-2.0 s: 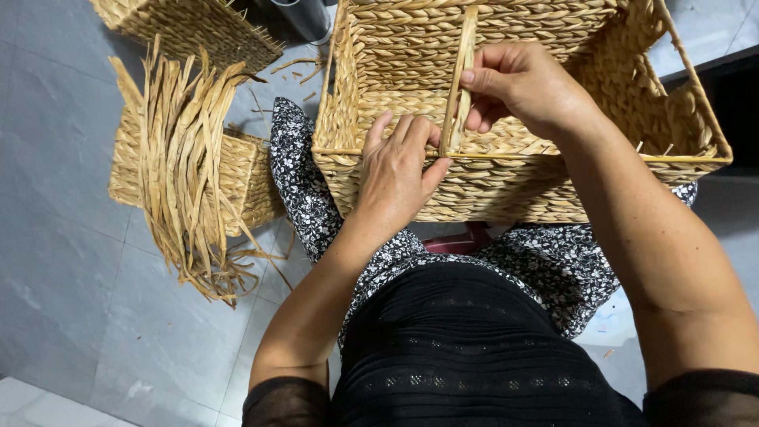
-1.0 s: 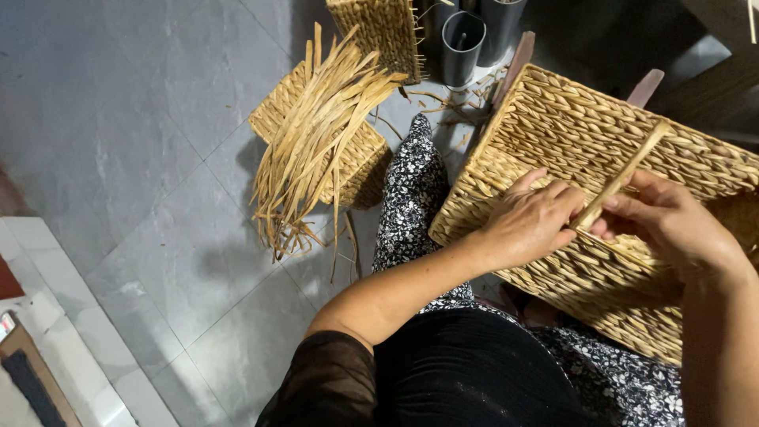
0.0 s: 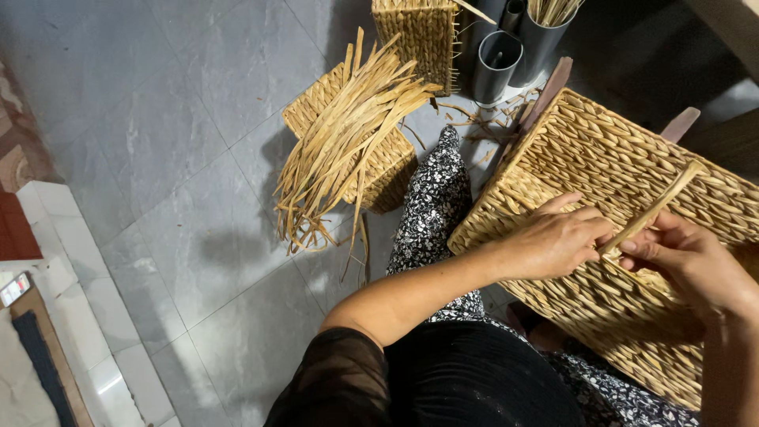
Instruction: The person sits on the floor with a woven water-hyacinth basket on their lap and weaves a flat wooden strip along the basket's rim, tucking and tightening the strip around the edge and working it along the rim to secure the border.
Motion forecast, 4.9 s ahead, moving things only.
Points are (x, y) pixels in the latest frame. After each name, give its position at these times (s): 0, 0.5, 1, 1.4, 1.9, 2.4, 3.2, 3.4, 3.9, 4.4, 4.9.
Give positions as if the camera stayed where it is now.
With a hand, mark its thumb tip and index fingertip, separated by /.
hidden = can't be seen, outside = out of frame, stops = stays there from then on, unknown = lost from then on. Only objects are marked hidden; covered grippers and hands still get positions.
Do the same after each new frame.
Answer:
flat dried water-hyacinth strip: (652, 210) (654, 226) (655, 227) (653, 236) (649, 243) (617, 330) outside outside (670, 250) stops
large rectangular woven basket: (634, 243) (679, 261) (683, 263) (689, 266) (698, 260) (694, 276) (709, 288) (703, 294) (679, 295) (668, 279) (670, 285)
left hand: (607, 259)/(606, 244) (602, 273)/(599, 264) (600, 281)/(610, 253) (603, 284)/(610, 261) (617, 266)/(607, 263) (614, 274)/(603, 273) (611, 297)/(623, 286) (602, 292)/(620, 292) (601, 281)/(588, 280) (596, 280)/(590, 272) (596, 292)/(590, 280)
right hand: (629, 238)/(621, 233) (629, 270)/(627, 259) (628, 267)/(630, 257) (615, 275)/(611, 268) (657, 301)/(667, 295) (610, 409)/(611, 412) (635, 398)/(630, 382) (604, 409)/(604, 392) (725, 224)/(711, 227) unknown

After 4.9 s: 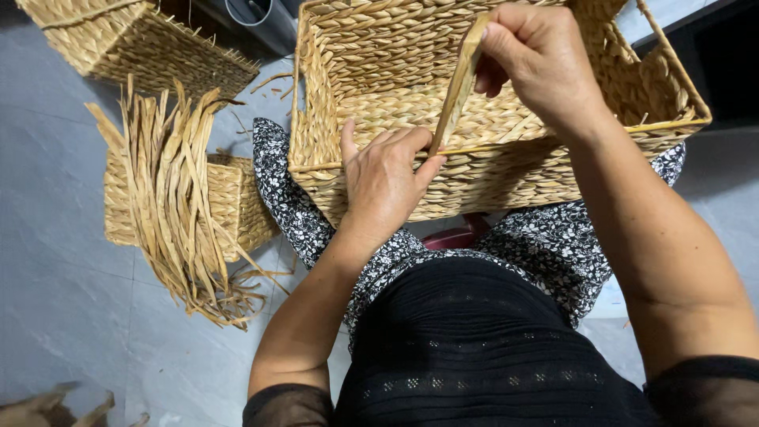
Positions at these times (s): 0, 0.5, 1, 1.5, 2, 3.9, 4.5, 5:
flat dried water-hyacinth strip: (463, 77) (456, 86) (446, 101) (439, 98) (473, 188) (471, 77) (463, 86) (457, 96)
left hand: (444, 158)/(432, 152) (442, 160)/(427, 151) (433, 158)/(425, 147) (423, 151)/(419, 143) (431, 142)/(425, 143) (452, 155)/(440, 148) (450, 155)/(434, 137) (445, 158)/(431, 137)
right hand: (479, 26)/(470, 51) (464, 40)/(458, 68) (447, 76)/(443, 100) (452, 168)/(450, 149) (517, 238)/(519, 236) (500, 12)/(496, 25) (463, 46)/(454, 69) (455, 56)/(451, 82)

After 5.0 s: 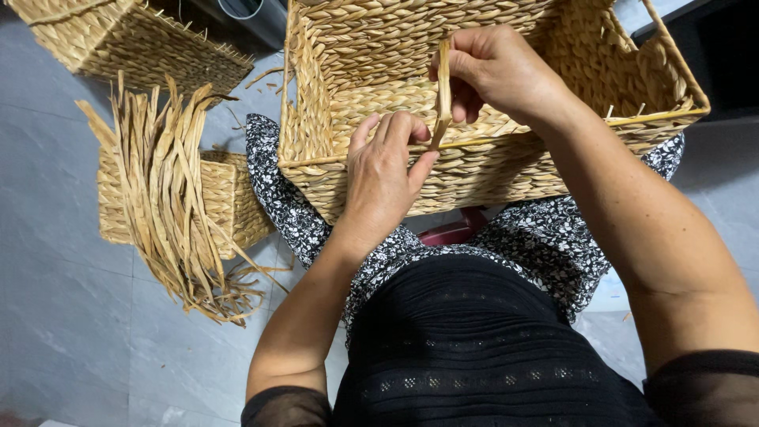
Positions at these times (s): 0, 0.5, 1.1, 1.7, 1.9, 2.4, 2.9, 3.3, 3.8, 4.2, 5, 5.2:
flat dried water-hyacinth strip: (445, 90) (448, 102) (448, 116) (475, 265) (614, 219) (467, 101) (468, 89) (463, 96) (460, 99) (457, 104) (465, 116) (466, 174)
large rectangular woven basket: (482, 95) (488, 98) (495, 104) (501, 107) (506, 107) (500, 118) (489, 112) (493, 114) (492, 114) (495, 118) (496, 104) (503, 107)
left hand: (433, 153)/(419, 133) (438, 155)/(426, 142) (443, 140)/(431, 143) (453, 147)/(440, 146) (447, 162)/(456, 150) (457, 174)/(448, 160) (454, 165)/(442, 158) (453, 166)/(438, 147) (453, 166)/(437, 145) (449, 173)/(444, 147) (456, 143)/(447, 145) (460, 147)/(449, 147)
right hand: (443, 49)/(439, 76) (443, 85)/(443, 104) (454, 171)/(455, 162) (474, 215)/(460, 203) (530, 199)/(520, 197) (474, 62)/(488, 63) (484, 37)/(483, 24) (466, 46)/(459, 70) (459, 52)/(451, 82) (452, 70)/(445, 92) (467, 174)/(473, 162) (487, 222)/(495, 219)

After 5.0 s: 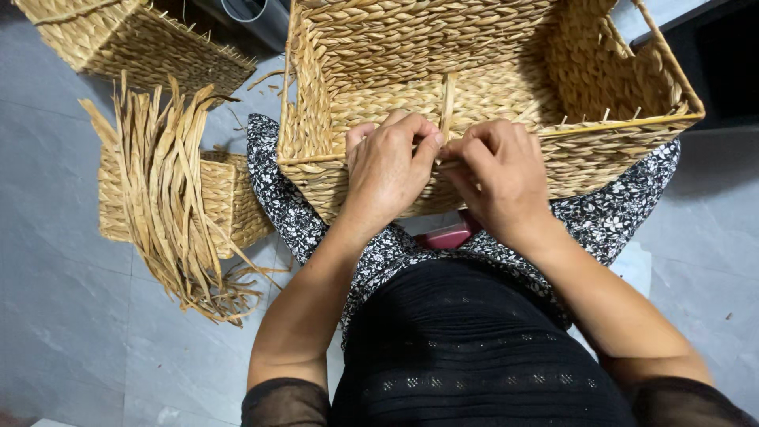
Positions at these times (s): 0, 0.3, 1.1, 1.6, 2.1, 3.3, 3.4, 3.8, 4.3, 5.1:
flat dried water-hyacinth strip: (448, 109) (449, 167) (582, 199) (463, 144) (471, 74) (456, 102) (456, 107) (455, 119) (491, 178) (534, 205)
left hand: (440, 136)/(432, 138) (444, 140)/(433, 141) (442, 154)/(451, 146) (452, 156)/(446, 150) (448, 144)/(450, 142) (451, 159)/(434, 143) (450, 162)/(435, 144) (441, 144)/(435, 143) (451, 133)/(443, 137) (450, 153)/(461, 145)
right hand: (451, 167)/(456, 155) (469, 216)/(478, 212) (558, 195)/(544, 196) (486, 128)/(485, 113) (496, 18)/(498, 4) (460, 71)/(461, 90) (458, 79)/(459, 98) (485, 120)/(490, 104) (532, 223)/(530, 217) (527, 204)/(519, 203)

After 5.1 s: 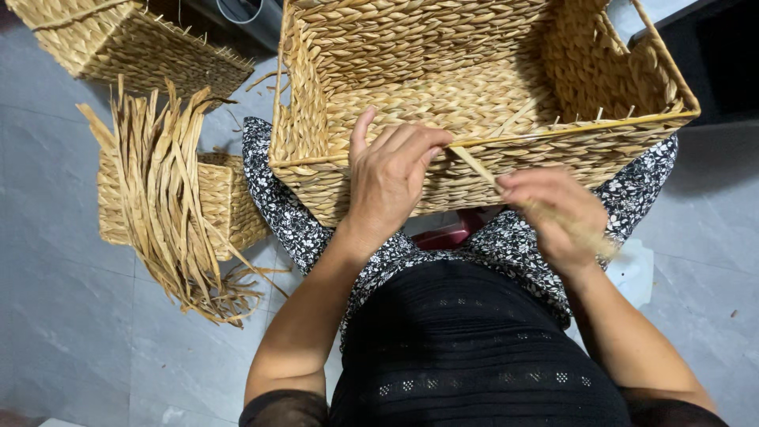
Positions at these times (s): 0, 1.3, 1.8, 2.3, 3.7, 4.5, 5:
flat dried water-hyacinth strip: (522, 199) (458, 104) (456, 111) (456, 127) (513, 80) (474, 107) (464, 122)
large rectangular woven basket: (474, 97) (478, 111) (482, 114) (479, 108) (469, 103) (476, 104) (479, 111)
left hand: (436, 148)/(447, 138) (451, 158)/(436, 139) (451, 163)/(437, 139) (448, 143)/(438, 143) (456, 154)/(451, 147) (460, 160)/(453, 147) (452, 167)/(446, 139)
right hand: (515, 198)/(507, 197) (466, 63)/(461, 77) (459, 71)/(459, 92) (486, 136)/(485, 125) (509, 95)/(535, 53) (483, 69)/(474, 66) (454, 94)/(451, 99)

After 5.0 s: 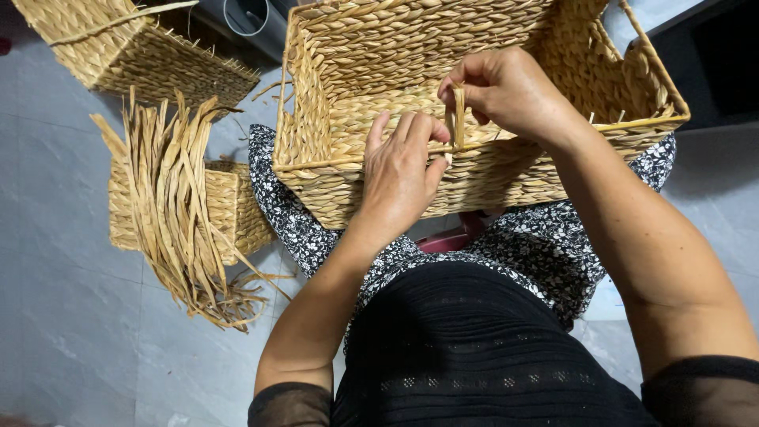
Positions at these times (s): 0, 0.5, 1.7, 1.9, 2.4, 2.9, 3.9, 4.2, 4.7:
flat dried water-hyacinth strip: (459, 116) (466, 110) (484, 208) (474, 156) (560, 146) (492, 71) (485, 122) (482, 123) (482, 129)
left hand: (447, 159)/(440, 132) (453, 132)/(445, 133) (463, 136)/(452, 137) (464, 135)/(455, 127) (461, 139)/(469, 128) (471, 127)/(461, 130) (475, 157)/(460, 137) stops
right hand: (448, 89)/(446, 94) (474, 139)/(484, 120) (477, 179)/(468, 163) (493, 168)/(479, 159) (553, 145)/(535, 150) (512, 13)/outside (480, 101)/(475, 92) (483, 108)/(481, 94) (477, 115)/(474, 106)

